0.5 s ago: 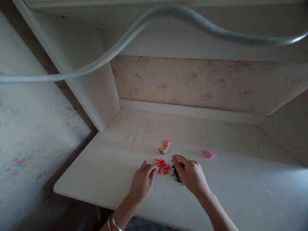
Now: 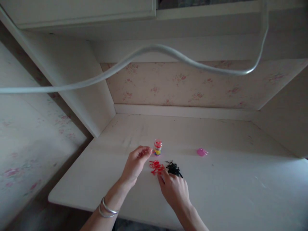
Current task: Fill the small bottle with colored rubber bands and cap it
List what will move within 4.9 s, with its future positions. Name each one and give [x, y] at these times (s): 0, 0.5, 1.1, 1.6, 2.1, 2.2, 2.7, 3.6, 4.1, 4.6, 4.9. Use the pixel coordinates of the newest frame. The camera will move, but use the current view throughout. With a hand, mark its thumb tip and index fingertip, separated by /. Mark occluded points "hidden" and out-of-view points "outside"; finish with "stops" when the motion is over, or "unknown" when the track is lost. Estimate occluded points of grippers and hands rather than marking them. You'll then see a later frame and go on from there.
pink rubber band: hidden [164, 168] [165, 151] [158, 142] hidden hidden hidden hidden hidden hidden hidden
pink rubber band: hidden hidden hidden hidden hidden hidden hidden [164, 168] [161, 141] hidden hidden
left hand: [152, 150]/[153, 152] [157, 138]/[158, 139] [149, 147]/[151, 149] [151, 174]/[154, 173] [150, 172]/[154, 174] [149, 171]/[154, 173] [149, 164]/[151, 166] [151, 142]/[154, 139] [148, 171]/[152, 171] [148, 174]/[152, 176] [148, 172]/[151, 175]
right hand: [162, 175]/[161, 170] [167, 174]/[163, 169] [170, 153]/[168, 155] [160, 141]/[160, 145] [165, 166]/[163, 170] [166, 171]/[162, 171] [164, 172]/[163, 175] [168, 173]/[165, 176] [165, 143]/[164, 145] [160, 140]/[162, 145] [165, 145]/[164, 148]

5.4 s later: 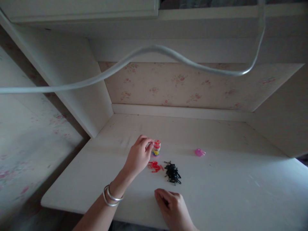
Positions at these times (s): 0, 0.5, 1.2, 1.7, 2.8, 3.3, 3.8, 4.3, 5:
pink rubber band: [162, 168] [162, 168] [160, 167] [158, 151] hidden hidden hidden hidden hidden
left hand: [153, 144]/[154, 144] [152, 144]/[154, 143] [146, 176]/[149, 178] [148, 178]/[151, 175] [151, 177]/[154, 175] [151, 165]/[153, 168] [156, 140]/[157, 141] [149, 145]/[152, 144] [143, 177]/[146, 177]
right hand: [157, 194]/[156, 204] [158, 192]/[157, 200] [164, 168]/[163, 172] [164, 153]/[163, 155] [165, 144]/[164, 145] [173, 193]/[171, 192] [174, 194]/[171, 194] [171, 194]/[168, 195] [160, 168]/[160, 172]

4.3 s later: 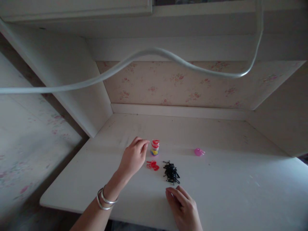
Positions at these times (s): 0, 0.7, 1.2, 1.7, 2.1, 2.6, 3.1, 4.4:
red rubber band: hidden [156, 167] [155, 165] [156, 141] [153, 141] hidden hidden hidden
left hand: [146, 145]/[150, 143] [140, 177]/[144, 177] [140, 177]/[144, 178] [140, 178]/[144, 177] [140, 177]/[143, 177] [140, 178]/[144, 178] [140, 178]/[144, 179] [145, 165]/[147, 168]
right hand: [168, 194]/[165, 195] [158, 168]/[158, 171] [159, 165]/[159, 169] [165, 141]/[163, 142] [160, 141]/[159, 143] [163, 148]/[154, 140] [162, 147]/[155, 145] [169, 192]/[164, 190]

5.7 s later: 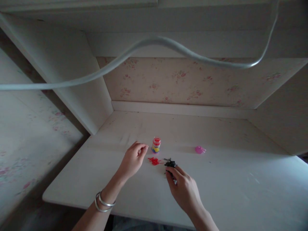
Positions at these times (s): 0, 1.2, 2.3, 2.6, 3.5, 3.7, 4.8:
left hand: [147, 148]/[149, 149] [144, 172]/[148, 174] [154, 163]/[155, 161] [154, 159]/[155, 159] [155, 159]/[156, 161] stops
right hand: [169, 173]/[165, 172] [158, 139]/[155, 139] [164, 187]/[160, 188] stops

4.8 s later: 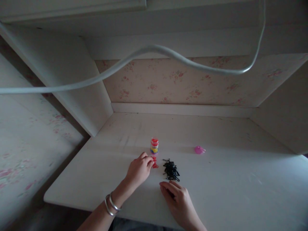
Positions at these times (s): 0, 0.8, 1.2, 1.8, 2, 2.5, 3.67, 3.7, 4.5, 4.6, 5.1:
red rubber band: hidden [154, 158] [154, 137] hidden hidden hidden hidden hidden hidden hidden hidden
left hand: [152, 162]/[152, 164] [152, 157]/[154, 159] [152, 139]/[153, 138] [144, 147]/[146, 147] [142, 161]/[145, 161] [142, 174]/[146, 175] [149, 172]/[152, 168] [149, 171]/[152, 169] [149, 141]/[150, 143] [151, 138]/[151, 140] [146, 138]/[149, 137]
right hand: [163, 187]/[159, 189] [163, 187]/[159, 189] [163, 187]/[159, 188] [163, 178]/[159, 180] [159, 169]/[157, 171] [158, 165]/[158, 170] [160, 140]/[158, 141] [161, 141]/[158, 142] [177, 187]/[173, 184] stops

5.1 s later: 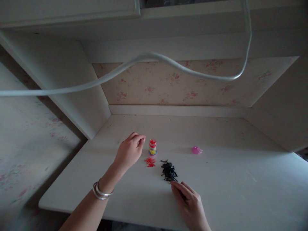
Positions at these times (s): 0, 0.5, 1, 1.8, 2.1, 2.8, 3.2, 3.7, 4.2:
red rubber band: hidden hidden hidden hidden hidden hidden [152, 159] [155, 142] hidden
left hand: [144, 139]/[146, 139] [138, 171]/[141, 173] [136, 174]/[140, 177] [137, 174]/[141, 176] [137, 174]/[141, 176] [149, 165]/[153, 166] [150, 159]/[151, 162] [153, 140]/[155, 140] [152, 142]/[153, 139]
right hand: [174, 188]/[169, 185] [153, 169]/[151, 171] [149, 165]/[147, 167] [154, 141]/[151, 141] [156, 144]/[153, 145] [151, 190]/[149, 195] stops

